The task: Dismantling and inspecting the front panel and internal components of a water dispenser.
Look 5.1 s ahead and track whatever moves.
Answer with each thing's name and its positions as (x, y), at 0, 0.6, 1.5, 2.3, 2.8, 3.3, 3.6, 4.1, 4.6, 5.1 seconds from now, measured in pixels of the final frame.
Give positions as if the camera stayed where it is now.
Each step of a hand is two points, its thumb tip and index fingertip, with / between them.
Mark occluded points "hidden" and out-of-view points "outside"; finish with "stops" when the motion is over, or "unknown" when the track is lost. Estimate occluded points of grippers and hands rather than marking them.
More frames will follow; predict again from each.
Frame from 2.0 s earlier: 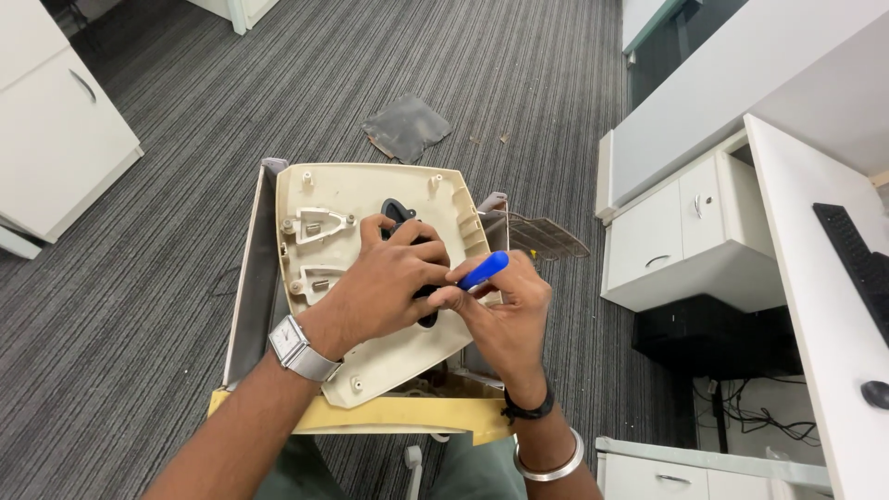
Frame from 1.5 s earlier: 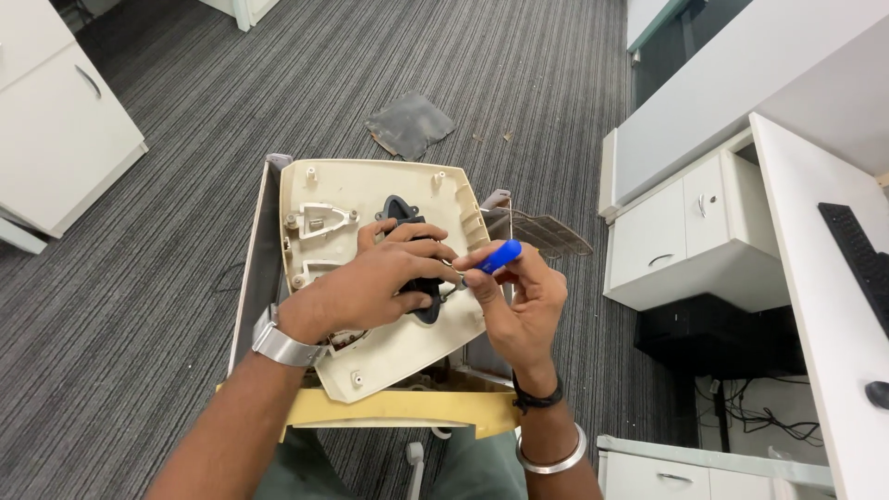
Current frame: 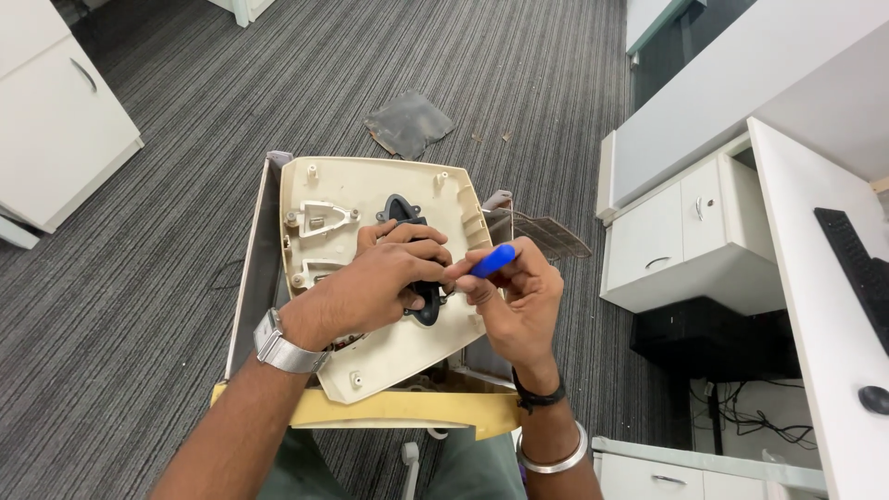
blue-handled screwdriver: (488, 264) (473, 272) (479, 266) (486, 273) (480, 285) (485, 266) (479, 271) (484, 280) (480, 267) (470, 280)
right hand: (461, 276)/(471, 261) (466, 277)/(458, 265) (448, 281)/(459, 271) (459, 280)/(470, 273) (451, 292)/(460, 281) (466, 281)/(473, 252) (463, 280)/(461, 273) (456, 286)/(462, 275) (464, 284)/(468, 261) (448, 289)/(469, 283)

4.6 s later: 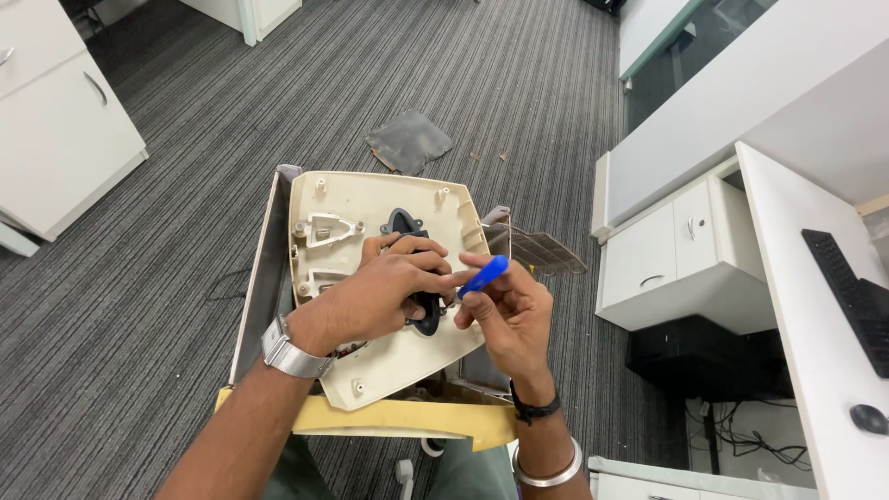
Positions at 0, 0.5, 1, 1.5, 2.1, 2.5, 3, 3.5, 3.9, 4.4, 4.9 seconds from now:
blue-handled screwdriver: (482, 276) (472, 289) (488, 290) (471, 277) (483, 283) (550, 284) (457, 264) (484, 294) (498, 244) (486, 237) (479, 206)
cream plastic dispenser front panel: (389, 285) (389, 285) (389, 285) (389, 285) (389, 285) (389, 285) (389, 285) (393, 297) (403, 301) (395, 301) (396, 292)
left hand: (416, 321)/(451, 297) (417, 319)/(454, 296) (416, 320)/(453, 295) (415, 320)/(454, 298) (410, 319)/(450, 301) (420, 316)/(464, 269) (374, 222)/(374, 214) (386, 250)/(392, 238) (392, 251)/(398, 243) (386, 250)/(404, 238) (397, 243)/(408, 230)
right hand: (466, 292)/(470, 270) (450, 297)/(471, 291) (452, 301)/(463, 294) (465, 290)/(459, 263) (456, 291)/(470, 286) (507, 289)/(517, 280) (472, 275)/(461, 271) (444, 285)/(463, 274) (485, 236)/(499, 221) (458, 251)/(484, 261) (441, 245)/(466, 227)

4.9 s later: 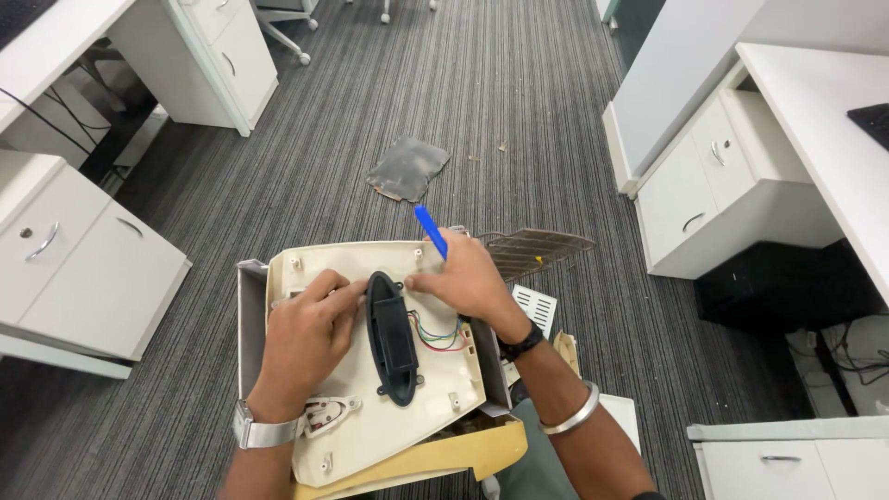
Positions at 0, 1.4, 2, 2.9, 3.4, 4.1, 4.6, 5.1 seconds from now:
blue-handled screwdriver: (435, 236) (496, 291) (441, 327) (443, 385) (437, 379) (443, 348) (451, 351) (454, 344)
cream plastic dispenser front panel: (369, 353) (349, 314) (351, 347) (348, 373) (347, 376) (348, 372) (351, 368) (354, 360)
left hand: (359, 304)/(367, 287) (389, 338)/(383, 295) (397, 376)/(387, 332) (400, 404)/(390, 351) (402, 401)/(390, 354) (401, 400)/(389, 357) (396, 394)/(391, 351) (399, 394)/(391, 341)
right hand: (408, 288)/(431, 259) (462, 300)/(472, 290) (422, 351)/(413, 323) (425, 379)/(411, 355) (419, 383)/(406, 357) (423, 390)/(410, 348) (422, 380)/(409, 334) (418, 376)/(408, 334)

